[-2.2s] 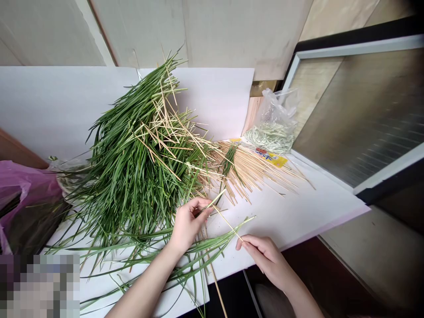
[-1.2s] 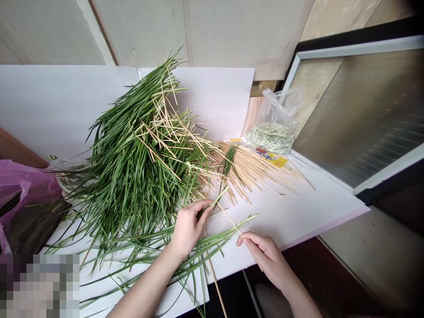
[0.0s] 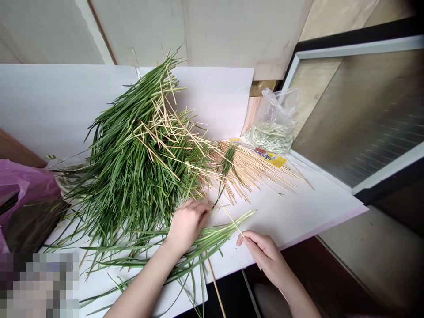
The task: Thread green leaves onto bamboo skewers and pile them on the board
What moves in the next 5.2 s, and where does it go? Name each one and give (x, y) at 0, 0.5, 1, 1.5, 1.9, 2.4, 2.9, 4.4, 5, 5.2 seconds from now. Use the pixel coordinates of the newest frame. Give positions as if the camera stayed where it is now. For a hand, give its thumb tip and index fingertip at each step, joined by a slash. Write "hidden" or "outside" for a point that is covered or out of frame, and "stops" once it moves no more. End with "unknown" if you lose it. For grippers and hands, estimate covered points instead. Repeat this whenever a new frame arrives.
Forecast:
long green leaf: (167, 232) (168, 234) (168, 235) (168, 235) (168, 235) (168, 236) (177, 241) hidden hidden hidden
left hand: (207, 213)/(211, 213) (213, 208)/(215, 206) (212, 207)/(213, 204) (212, 206)/(213, 206) (212, 206)/(212, 206) (212, 207)/(213, 206) (222, 221)/(227, 223) (209, 207)/(209, 206) (211, 209)/(211, 206) (213, 210)/(212, 207)
right hand: (243, 236)/(239, 249) (243, 239)/(238, 253) (242, 238)/(238, 252) (243, 239)/(238, 252) (242, 238)/(238, 251) (243, 239)/(238, 252) (242, 238)/(238, 252) (242, 245)/(240, 259) stops

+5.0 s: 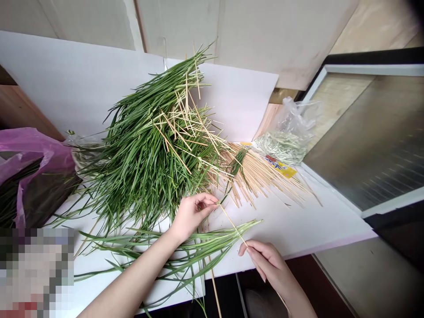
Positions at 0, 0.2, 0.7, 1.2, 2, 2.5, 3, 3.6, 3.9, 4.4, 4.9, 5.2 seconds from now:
long green leaf: (176, 227) (176, 227) (176, 228) (177, 228) (177, 229) (177, 230) (177, 230) (177, 231) (177, 231) (184, 240) hidden hidden
left hand: (218, 206)/(218, 203) (220, 207)/(219, 204) (219, 206)/(220, 205) (218, 207)/(220, 207) (217, 206)/(219, 208) (219, 207)/(221, 207) (219, 206)/(220, 207) (220, 208)/(221, 207) (220, 208)/(221, 208) (225, 221)/(229, 224) (203, 194)/(206, 193) (203, 217)/(197, 217)

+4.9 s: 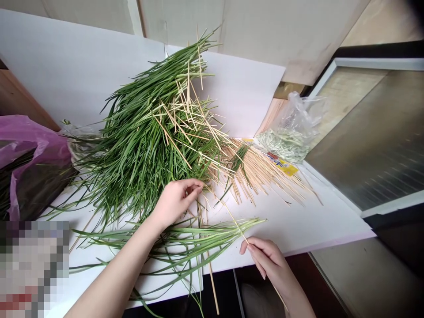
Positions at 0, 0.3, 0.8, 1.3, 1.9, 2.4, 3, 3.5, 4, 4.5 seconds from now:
long green leaf: hidden hidden (174, 218) (175, 219) (175, 218) (180, 225) (181, 226) (180, 226) (180, 227) (186, 239)
left hand: (203, 189)/(206, 188) (202, 212)/(196, 213) (205, 207)/(205, 207) (208, 214)/(209, 208) (199, 209)/(204, 201) (217, 207)/(216, 204) (218, 206)/(220, 203) (217, 205)/(219, 205) (218, 207)/(219, 208) (226, 222)/(230, 221)

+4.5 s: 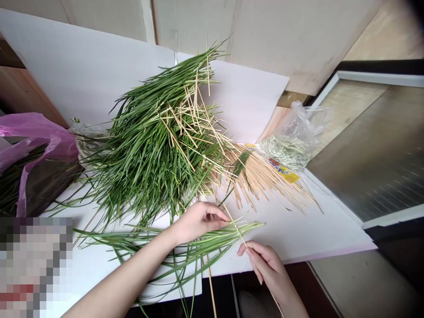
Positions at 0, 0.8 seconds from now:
bamboo skewer with green leaves: (238, 233) (234, 139)
left hand: (227, 225)/(231, 225) (168, 164)/(177, 167)
right hand: (246, 245)/(239, 259) (254, 165)/(229, 169)

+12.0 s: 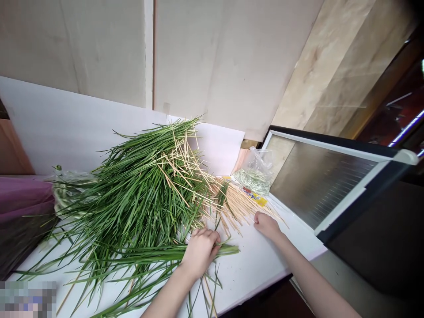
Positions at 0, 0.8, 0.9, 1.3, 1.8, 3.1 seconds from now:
bamboo skewer: hidden (247, 269) (237, 269) (237, 268) (237, 264) (239, 264)
left hand: (217, 245)/(219, 245) (213, 234)/(216, 229) (213, 232)/(216, 228) (217, 231)/(218, 231) stops
right hand: (253, 222)/(255, 221) (252, 282)/(245, 295) (244, 286)/(234, 300) (245, 291)/(233, 276) (248, 280)/(235, 270) (249, 281)/(236, 270)

